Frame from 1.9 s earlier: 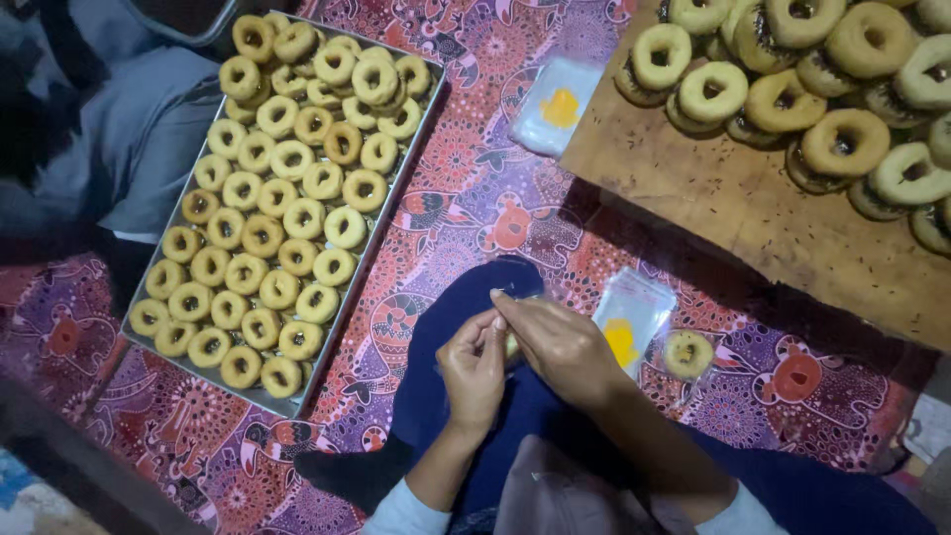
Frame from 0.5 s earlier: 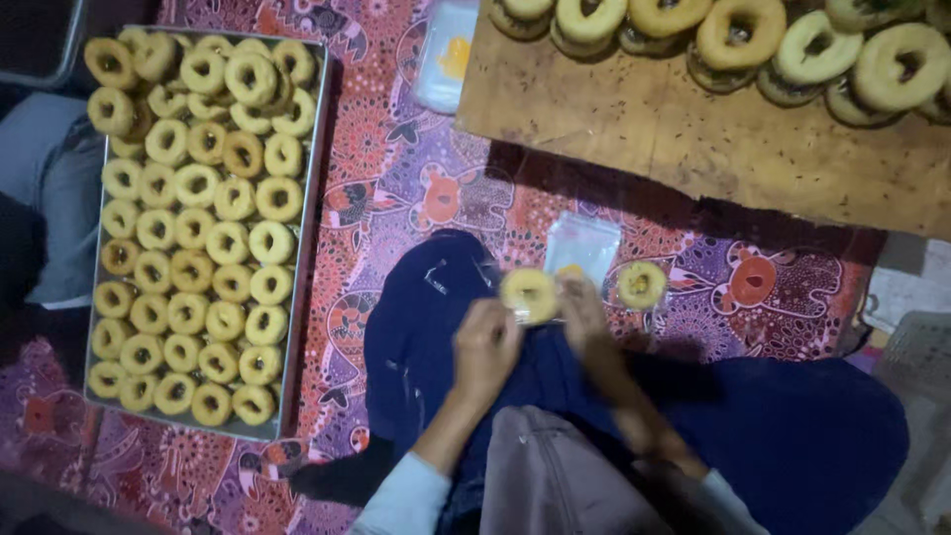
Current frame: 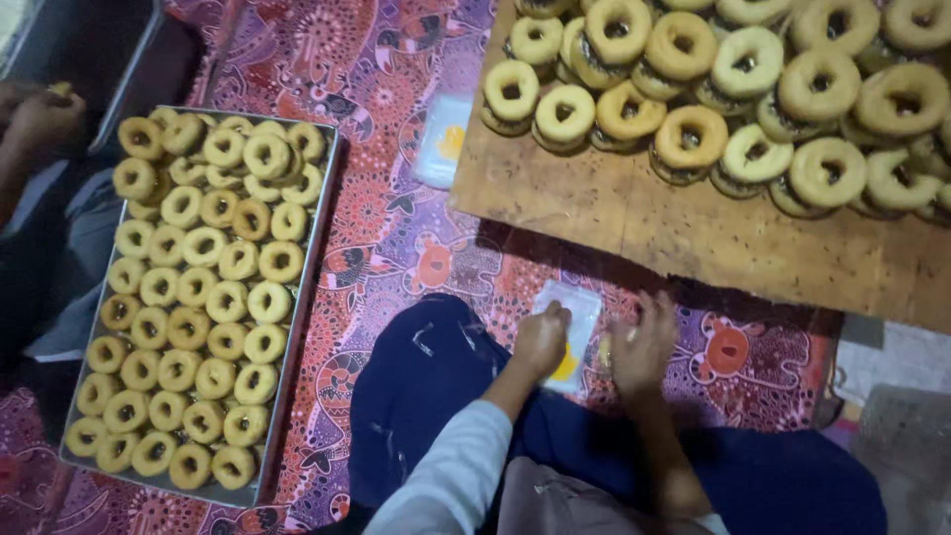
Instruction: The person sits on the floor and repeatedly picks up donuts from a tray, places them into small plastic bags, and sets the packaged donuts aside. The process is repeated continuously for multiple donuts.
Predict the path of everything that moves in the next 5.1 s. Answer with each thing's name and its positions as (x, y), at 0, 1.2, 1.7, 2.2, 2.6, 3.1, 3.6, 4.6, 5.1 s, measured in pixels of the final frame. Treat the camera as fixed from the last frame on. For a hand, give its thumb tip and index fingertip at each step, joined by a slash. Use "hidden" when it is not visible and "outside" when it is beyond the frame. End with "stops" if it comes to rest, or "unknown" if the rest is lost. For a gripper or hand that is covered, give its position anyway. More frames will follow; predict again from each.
donut in clear wrapper: (609, 351) (645, 372) stops
chocolate sprinkle donut: (511, 89) (511, 89) (511, 89) (537, 127) (471, 271) (458, 295) (428, 373) (443, 435) (468, 418)
clear plastic bag with yellow logo: (565, 336) (491, 259) (451, 249) (427, 241) (424, 241) (448, 290) (428, 374) (447, 421) (468, 418)
left hand: (564, 328)/(564, 324) (472, 248)/(467, 246) (474, 283)/(444, 268) (409, 221)/(400, 207) (385, 237)/(407, 221) (484, 347)/(429, 322) (460, 398)/(457, 390) (422, 407)/(429, 400) (441, 403)/(446, 392)
right hand: (618, 321)/(639, 298) (499, 280)/(494, 262) (476, 285)/(459, 249) (515, 143)/(557, 118) (473, 297)/(510, 235) (483, 324)/(488, 274) (468, 382)/(462, 358) (514, 375)/(506, 356) (481, 368)/(471, 338)

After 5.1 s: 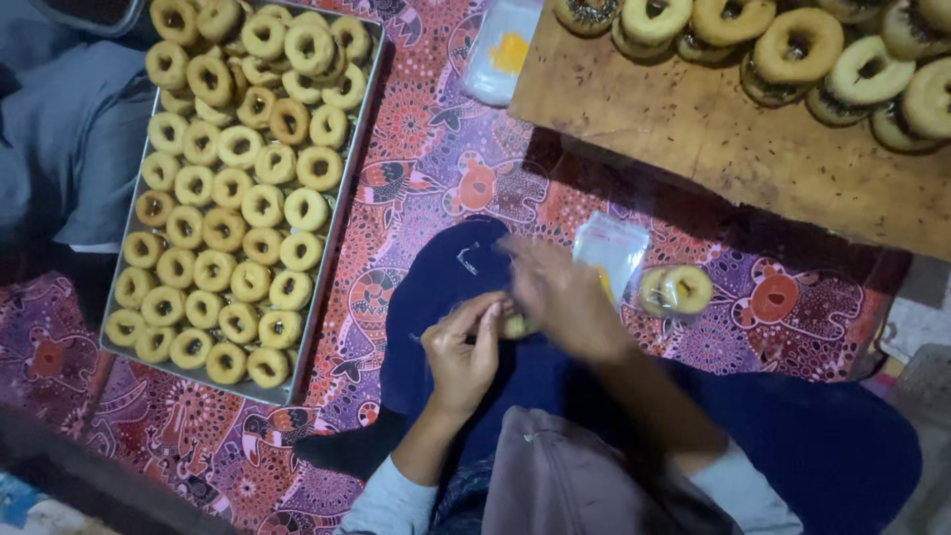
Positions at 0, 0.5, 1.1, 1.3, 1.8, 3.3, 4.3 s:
donut in clear wrapper: (685, 288) (685, 288) (685, 288) (685, 288) (685, 288) (769, 319) hidden
donut in clear wrapper: (655, 291) (655, 291) (655, 291) (655, 291) (655, 291) (681, 300) hidden
chocolate sprinkle donut: (514, 321) (493, 324) (530, 291) (545, 300) (547, 312) (845, 362) hidden
clear plastic bag with yellow logo: (514, 321) (494, 315) (499, 293) (506, 296) (512, 313) (792, 351) hidden
left hand: (487, 306)/(492, 296) (441, 300)/(452, 287) (468, 315)/(470, 322) (468, 299)/(474, 313) (486, 302)/(481, 313) (664, 274)/(678, 278) (601, 285)/(608, 272)
right hand: (530, 275)/(523, 244) (508, 326)/(500, 301) (522, 307)/(527, 314) (527, 294)/(532, 303) (536, 327)/(534, 332) (807, 326)/(798, 287) outside

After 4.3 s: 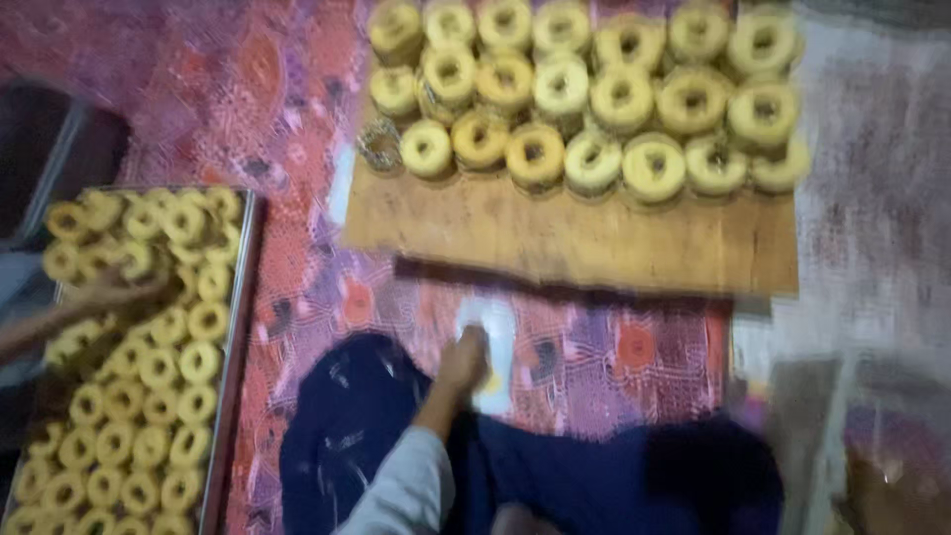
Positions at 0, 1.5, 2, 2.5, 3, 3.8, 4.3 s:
chocolate sprinkle donut: (379, 146) (328, 187) (261, 328) (361, 359) (323, 395) (252, 461) (266, 459)
clear plastic bag with yellow logo: (486, 354) (252, 292) (254, 289) (351, 344) (468, 403) (266, 446) (277, 451)
left hand: (481, 348)/(484, 335) (253, 291)/(259, 277) (250, 289)/(260, 275) (403, 364)/(399, 341) (268, 358)/(232, 323) (277, 427)/(292, 417) (292, 420)/(304, 410)
right hand: (882, 457)/(947, 449) (334, 216)/(370, 177) (308, 355)/(312, 298) (382, 363)/(395, 320) (422, 358)/(428, 318) (295, 454)/(292, 436) (287, 433)/(258, 406)

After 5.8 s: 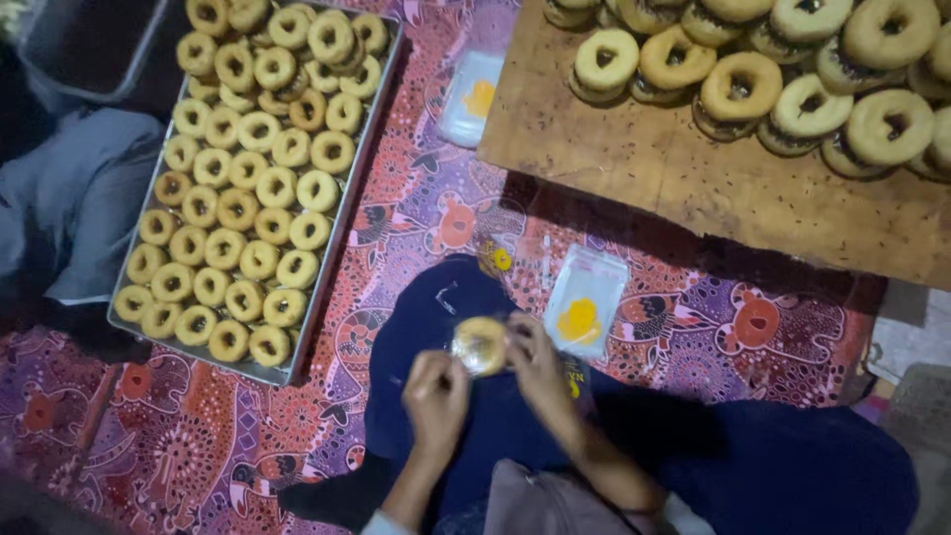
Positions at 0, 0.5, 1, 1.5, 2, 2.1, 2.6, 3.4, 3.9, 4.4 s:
chocolate sprinkle donut: (480, 345) (530, 354) (580, 364) (628, 373) stops
chocolate sprinkle donut: (605, 59) (605, 59) (605, 59) (605, 59) (566, 184) (542, 232) (517, 249) (459, 377) (435, 377) (435, 342)
clear plastic bag with yellow logo: (480, 345) (530, 354) (580, 364) (628, 373) stops
clear plastic bag with yellow logo: (498, 256) (478, 286) (537, 275) (502, 224) (466, 197) (470, 202) (509, 228) (467, 365) (442, 364) (435, 344)
left hand: (464, 357)/(461, 365) (529, 277)/(530, 271) (535, 286)/(536, 277) (477, 221)/(460, 190) (422, 193)/(452, 176) (425, 195)/(455, 176) (452, 217)/(487, 187) (445, 341)/(456, 335) (430, 362)/(432, 348) (406, 369)/(414, 373)
right hand: (511, 338)/(518, 321) (599, 315)/(623, 284) (566, 317)/(561, 298) (556, 219)/(555, 201) (571, 221)/(599, 160) (540, 256)/(569, 196) (523, 274)/(551, 228) (469, 355)/(463, 343) (481, 372)/(476, 337) (471, 351)/(465, 348)

